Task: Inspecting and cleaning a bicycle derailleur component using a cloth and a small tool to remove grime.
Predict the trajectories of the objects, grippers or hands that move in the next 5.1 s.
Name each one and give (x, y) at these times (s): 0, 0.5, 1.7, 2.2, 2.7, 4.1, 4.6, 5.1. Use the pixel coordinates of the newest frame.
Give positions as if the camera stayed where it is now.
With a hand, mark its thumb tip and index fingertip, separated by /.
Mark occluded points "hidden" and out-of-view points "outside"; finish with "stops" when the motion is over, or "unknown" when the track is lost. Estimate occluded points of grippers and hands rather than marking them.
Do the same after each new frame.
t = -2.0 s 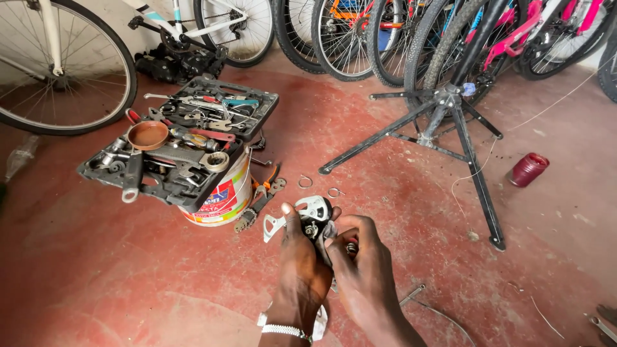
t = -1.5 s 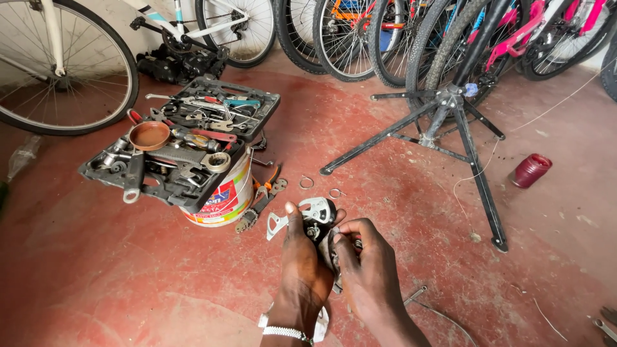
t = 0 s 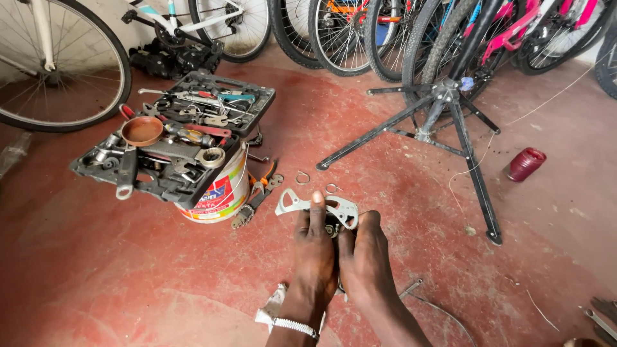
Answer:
silver and black rear derailleur: (326, 212) (326, 214) (319, 219) (321, 218) (318, 217) (308, 213) (304, 213) (314, 211)
left hand: (314, 199)/(333, 210) (308, 201)/(334, 206) (305, 207)/(324, 218) (308, 206)/(324, 215) (300, 206)/(323, 211) (283, 204)/(308, 198) (280, 207)/(305, 206) (297, 197)/(314, 210)
right hand: (348, 233)/(354, 232) (352, 231)/(358, 229) (343, 235)/(348, 235) (345, 234)/(349, 234) (340, 233)/(345, 231) (329, 235)/(332, 232) stops

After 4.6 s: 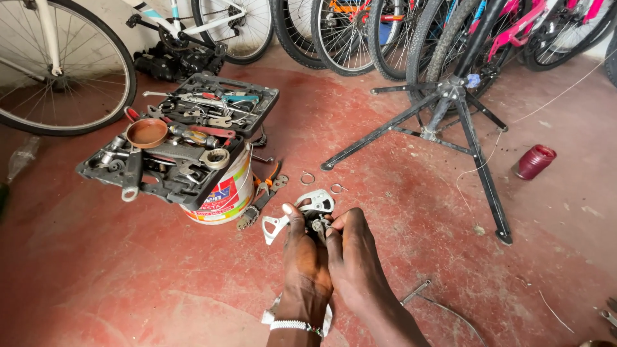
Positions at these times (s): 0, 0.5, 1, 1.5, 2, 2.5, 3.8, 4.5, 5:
silver and black rear derailleur: (308, 214) (318, 212) (318, 212) (320, 211) (298, 207) (309, 204) (324, 207) stops
left hand: (284, 208)/(309, 208) (301, 198)/(318, 211) (300, 198)/(322, 205) (301, 200)/(324, 201) (272, 203)/(294, 197) (291, 198)/(305, 188) (319, 202)/(326, 188) (317, 205)/(325, 196) (318, 205)/(325, 198)
right hand: (334, 235)/(336, 231) (334, 235)/(339, 234) (333, 238)/(339, 235) (336, 229)/(345, 230) (319, 240)/(321, 236) (328, 229)/(329, 224) (336, 232)/(339, 230) (333, 232)/(337, 232) (333, 237)/(338, 237)

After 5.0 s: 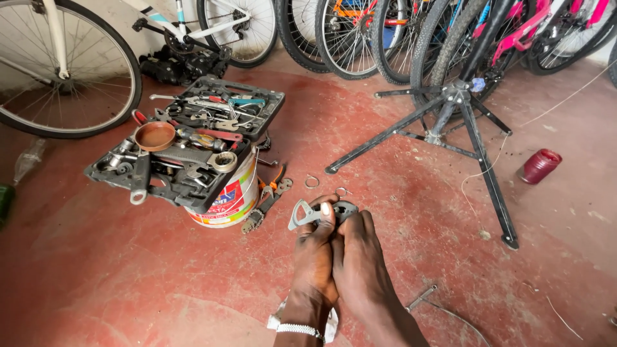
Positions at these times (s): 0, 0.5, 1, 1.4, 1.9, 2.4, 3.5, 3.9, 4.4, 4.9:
silver and black rear derailleur: (331, 213) (334, 216) (315, 214) (313, 213) (312, 217) (320, 224) (363, 275) (362, 273) (359, 261) (357, 261)
dirty grey rag: hidden hidden (332, 241) (331, 240) (334, 241) (347, 270) (353, 241) (355, 237) (363, 235) (362, 249)
red folding hex key tool: hidden hidden (349, 280) (346, 280) (349, 279) (370, 311) hidden hidden (391, 291) (397, 296)
left hand: (327, 208)/(334, 200) (328, 212)/(334, 205) (294, 210)/(307, 190) (287, 211)/(318, 208) (287, 211)/(304, 194) (300, 216)/(322, 218) (370, 276)/(374, 268) (367, 274)/(370, 261) (369, 259)/(363, 246) (384, 290)/(379, 267)
right hand: (342, 240)/(346, 240) (335, 243)/(340, 243) (337, 244)/(337, 241) (337, 238)/(335, 234) (350, 234)/(343, 232) (355, 254)/(356, 257) (380, 247)/(376, 241) (377, 240)/(375, 247) (369, 238)/(359, 236) (361, 241)/(360, 250)

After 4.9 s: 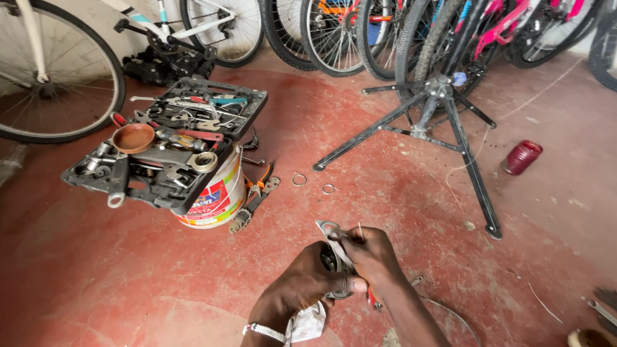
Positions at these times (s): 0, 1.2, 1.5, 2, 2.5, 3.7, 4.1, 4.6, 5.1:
silver and black rear derailleur: (333, 260) (332, 269) (293, 254) (314, 281) (338, 271) (358, 279) (358, 279) (358, 279) hidden
dirty grey rag: (340, 249) (342, 243) (353, 300) (334, 323) (342, 308) hidden (336, 322) (340, 311) (349, 321)
red folding hex key tool: (372, 294) (369, 331) (369, 335) (355, 311) (349, 301) outside stops
silver derailleur cage plate: hidden hidden (334, 263) (334, 263) (334, 263) (334, 263) (332, 276) (336, 264) (297, 264)
left hand: (358, 288)/(355, 265) (328, 228)/(334, 262) (266, 230)/(320, 251) (298, 281)/(308, 284) (334, 285)/(328, 277) (322, 330)/(323, 338) (314, 281)/(317, 287) (329, 277)/(325, 270) (293, 284)/(300, 282)
right hand: (339, 240)/(339, 250) (349, 226)/(350, 261) (374, 256)/(366, 284) (355, 295)/(362, 307) (348, 281)/(342, 293) (336, 295)/(336, 288) (334, 287)/(340, 293) (336, 281)/(333, 280) (348, 295)/(346, 298)

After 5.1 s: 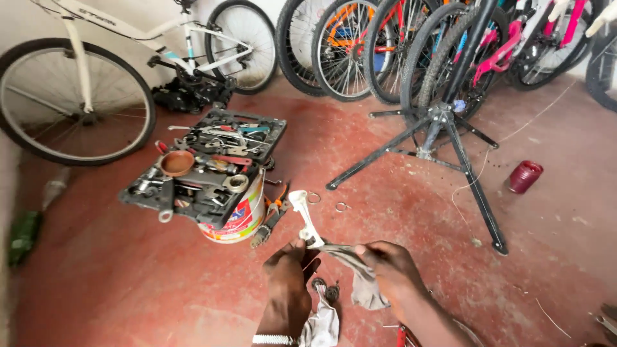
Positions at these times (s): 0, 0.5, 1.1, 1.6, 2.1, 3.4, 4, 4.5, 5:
dirty grey rag: (363, 278) (370, 250) (354, 242) (348, 240) (352, 207) (357, 208) (351, 269) (326, 213) (349, 233)
silver derailleur cage plate: (306, 220) (343, 243) (371, 242) (371, 221) (336, 208) (358, 252) (346, 259) (295, 251) (302, 263)
left hand: (298, 244)/(305, 241) (329, 269)/(331, 256) (336, 264)/(346, 254) (334, 254)/(341, 244) (303, 235)/(309, 224) (305, 259)/(318, 247) (303, 242)/(310, 230) (286, 241)/(289, 237) (281, 242)/(278, 210)
right hand: (361, 251)/(358, 255) (385, 242)/(375, 243) (339, 256)/(347, 252) (361, 210)/(359, 241) (384, 203)/(355, 207) (363, 220)/(354, 191) (374, 198)/(383, 246) (326, 250)/(326, 226) (377, 200)/(358, 222)

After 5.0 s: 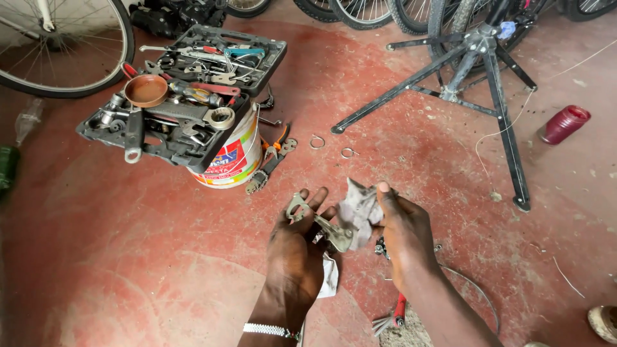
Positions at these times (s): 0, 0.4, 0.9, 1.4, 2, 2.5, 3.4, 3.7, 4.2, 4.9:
dirty grey rag: (359, 212) (329, 224) (318, 243) (326, 244) (338, 270) (341, 226) (325, 241) stops
silver derailleur cage plate: (319, 222) (316, 225) (308, 218) (314, 221) (326, 212) (300, 200) (307, 210) (307, 210) (305, 203) (307, 248)
left hand: (305, 214)/(305, 191) (298, 206)/(313, 189) (294, 211)/(308, 197) (301, 208)/(317, 198) (314, 209)/(340, 202) (263, 196)/(277, 174) (282, 205)/(285, 191) (294, 209)/(290, 190) (306, 216)/(303, 200) (306, 243)/(311, 241)
right hand: (383, 188)/(367, 205) (319, 248)/(319, 241) (318, 235)/(318, 245) (321, 241)/(311, 231) (336, 208)/(341, 239) (358, 197)/(343, 203) (343, 212)/(337, 210) (342, 215)/(337, 208) (340, 216)/(335, 211) (367, 233)/(359, 234)

